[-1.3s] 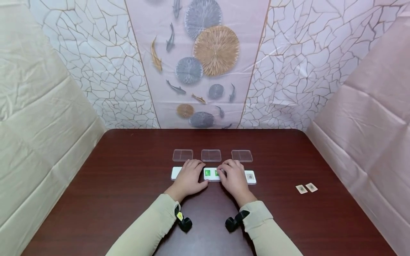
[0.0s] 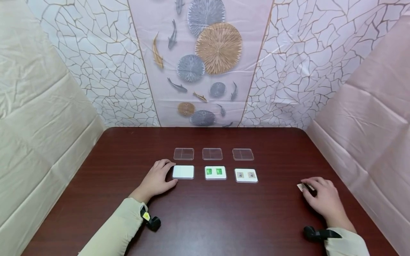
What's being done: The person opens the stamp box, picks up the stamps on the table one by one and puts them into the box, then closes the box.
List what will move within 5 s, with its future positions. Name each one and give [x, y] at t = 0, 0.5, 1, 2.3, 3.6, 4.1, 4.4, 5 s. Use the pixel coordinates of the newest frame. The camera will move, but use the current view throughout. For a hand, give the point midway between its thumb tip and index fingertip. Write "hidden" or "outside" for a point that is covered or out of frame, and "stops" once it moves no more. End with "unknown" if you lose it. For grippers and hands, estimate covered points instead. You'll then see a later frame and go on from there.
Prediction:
small beige stamp: [301, 187] [301, 187] [300, 187] [237, 166] [180, 170] stops
right hand: [305, 185] [306, 185] [303, 186] [242, 164] [185, 166] [182, 167] [181, 167] [185, 164]

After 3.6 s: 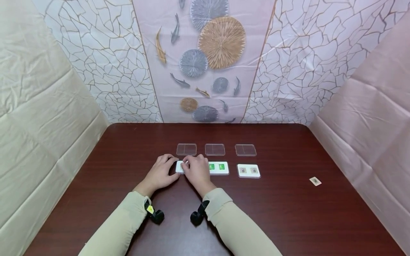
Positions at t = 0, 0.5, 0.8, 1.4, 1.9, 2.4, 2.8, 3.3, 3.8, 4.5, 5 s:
small beige stamp: [315, 181] [315, 181] [315, 181] [315, 181] [315, 181] [315, 181] [315, 180] [315, 178] [313, 176] [305, 174] [298, 169]
right hand: [187, 162] [185, 163] [184, 163] [187, 160] [221, 166] [265, 166] [298, 168] [318, 178] [316, 177] [313, 176] [306, 170]

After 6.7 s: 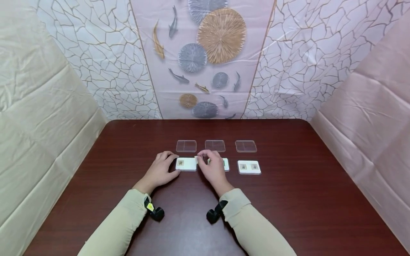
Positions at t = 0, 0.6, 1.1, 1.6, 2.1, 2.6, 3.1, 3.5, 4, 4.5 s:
small beige stamp: [199, 159] [191, 161] stops
clear plastic lid: [186, 146] [186, 146] [186, 146] [186, 146] [186, 145] [187, 151] [186, 159] [185, 163] stops
right hand: [203, 156] [196, 159] [195, 155] [196, 144] [192, 147] [196, 153] [196, 160] [195, 163] stops

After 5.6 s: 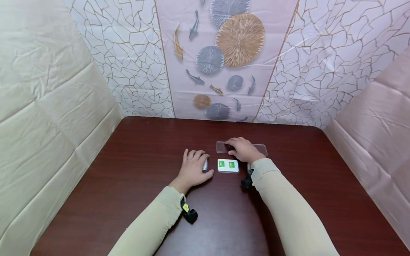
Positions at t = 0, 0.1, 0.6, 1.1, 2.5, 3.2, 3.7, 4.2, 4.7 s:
clear plastic lid: [226, 147] [226, 147] [229, 151] [228, 159] [228, 165] stops
clear plastic lid: [258, 149] [258, 149] [258, 149] [258, 149] [258, 149] [256, 150] [257, 150] [259, 158] [259, 165]
left hand: [215, 163] [217, 163] [222, 165] [222, 165] [224, 163] [230, 163] [245, 168] [248, 169] [248, 169]
right hand: [230, 147] [231, 148] [234, 152] [234, 159] [234, 166] [260, 149] [262, 151] [264, 158] [266, 165]

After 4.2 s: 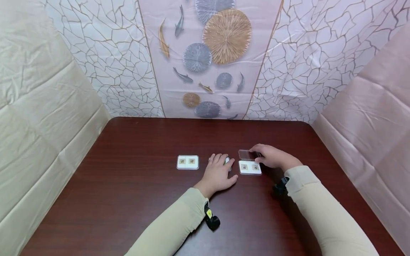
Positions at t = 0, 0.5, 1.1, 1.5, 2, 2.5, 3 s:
clear plastic lid: [249, 155] [250, 163] stops
left hand: [239, 167] [239, 167] [246, 173] stops
right hand: [255, 155] [256, 162] [256, 166] stops

